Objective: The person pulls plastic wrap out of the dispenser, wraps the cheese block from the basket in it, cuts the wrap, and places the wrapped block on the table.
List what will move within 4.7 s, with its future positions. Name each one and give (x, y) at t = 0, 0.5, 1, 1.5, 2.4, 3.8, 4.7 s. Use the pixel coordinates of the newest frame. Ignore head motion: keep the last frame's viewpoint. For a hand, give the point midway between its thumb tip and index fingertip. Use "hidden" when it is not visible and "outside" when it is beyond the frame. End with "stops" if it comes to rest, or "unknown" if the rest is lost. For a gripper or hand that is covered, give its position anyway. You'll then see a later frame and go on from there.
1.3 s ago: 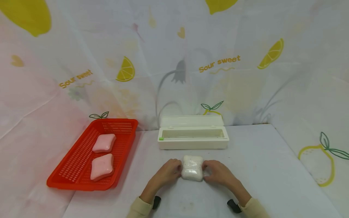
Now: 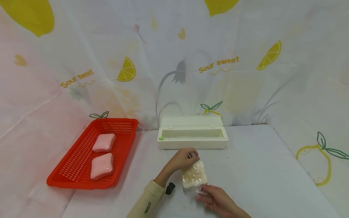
left hand: (196, 159) (199, 163) (186, 173) (186, 196) (188, 188) (197, 186) (187, 184)
right hand: (198, 188) (197, 194) (206, 198) (196, 199) (193, 190) (202, 174) (213, 168)

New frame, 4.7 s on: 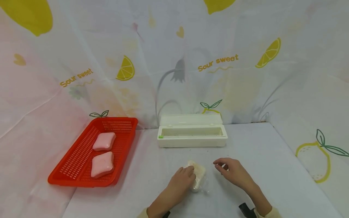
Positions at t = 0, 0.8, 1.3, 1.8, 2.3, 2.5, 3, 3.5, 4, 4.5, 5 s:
left hand: (187, 182) (188, 181) (187, 183) (188, 185) (192, 174) (192, 174) (190, 181) (186, 179) (187, 170) (185, 170) (188, 176)
right hand: (212, 166) (209, 172) (199, 190) (194, 191) (195, 182) (194, 179) (194, 181) (199, 179) (198, 169) (198, 168) (194, 175)

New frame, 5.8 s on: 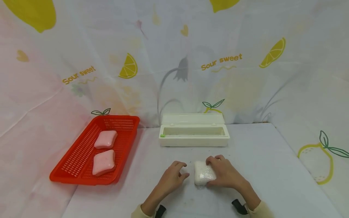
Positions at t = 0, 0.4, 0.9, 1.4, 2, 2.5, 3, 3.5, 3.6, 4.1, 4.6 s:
white cheese block in plastic wrap: (205, 173) (236, 158) (244, 157) stops
clear plastic wrap sheet: hidden hidden hidden hidden hidden (194, 135) (193, 132) (191, 131) (191, 132) (190, 131) (189, 127)
left hand: (185, 172) (183, 171) (181, 171) (170, 152) (168, 136) (167, 134) (167, 130) (167, 129) (167, 129) (166, 129) (164, 123)
right hand: (205, 175) (236, 161) (245, 160) (237, 155) (225, 147) (218, 140) (212, 132) (204, 132) (204, 132) (206, 131) (207, 122)

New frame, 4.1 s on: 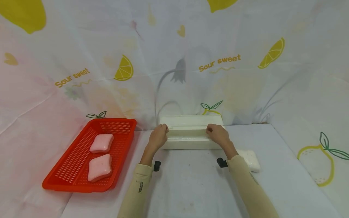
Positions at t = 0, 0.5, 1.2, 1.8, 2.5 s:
clear plastic wrap sheet: (188, 133) (187, 129) (188, 124) (191, 118) (195, 113)
left hand: (164, 132) (161, 126) (161, 114) (155, 99) (146, 90)
right hand: (204, 133) (206, 124) (208, 115) (218, 101) (229, 87)

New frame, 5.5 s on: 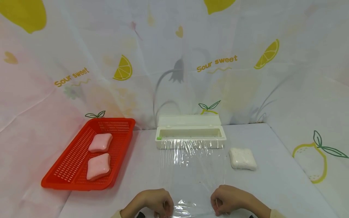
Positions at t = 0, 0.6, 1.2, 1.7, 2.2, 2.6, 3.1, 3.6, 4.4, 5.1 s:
pink cheese block: (98, 167) (98, 167) (98, 167) (98, 167) (99, 166) (100, 166) (99, 168) (99, 168) (106, 157) (148, 160)
left hand: outside (166, 212) (136, 156) (112, 152) unknown

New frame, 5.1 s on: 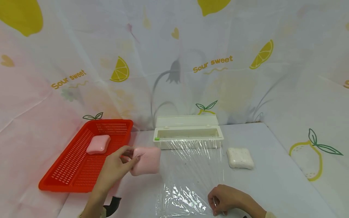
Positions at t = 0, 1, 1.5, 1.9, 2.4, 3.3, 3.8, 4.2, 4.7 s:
pink cheese block: (145, 160) (190, 176) (192, 182) stops
left hand: (135, 156) (179, 171) (182, 176) (180, 178) (175, 177) (166, 215) (165, 214) (164, 212) (165, 194)
right hand: (211, 213) (211, 213) (212, 214) (212, 213) (211, 213) (211, 213) (211, 213) (211, 210) (211, 196)

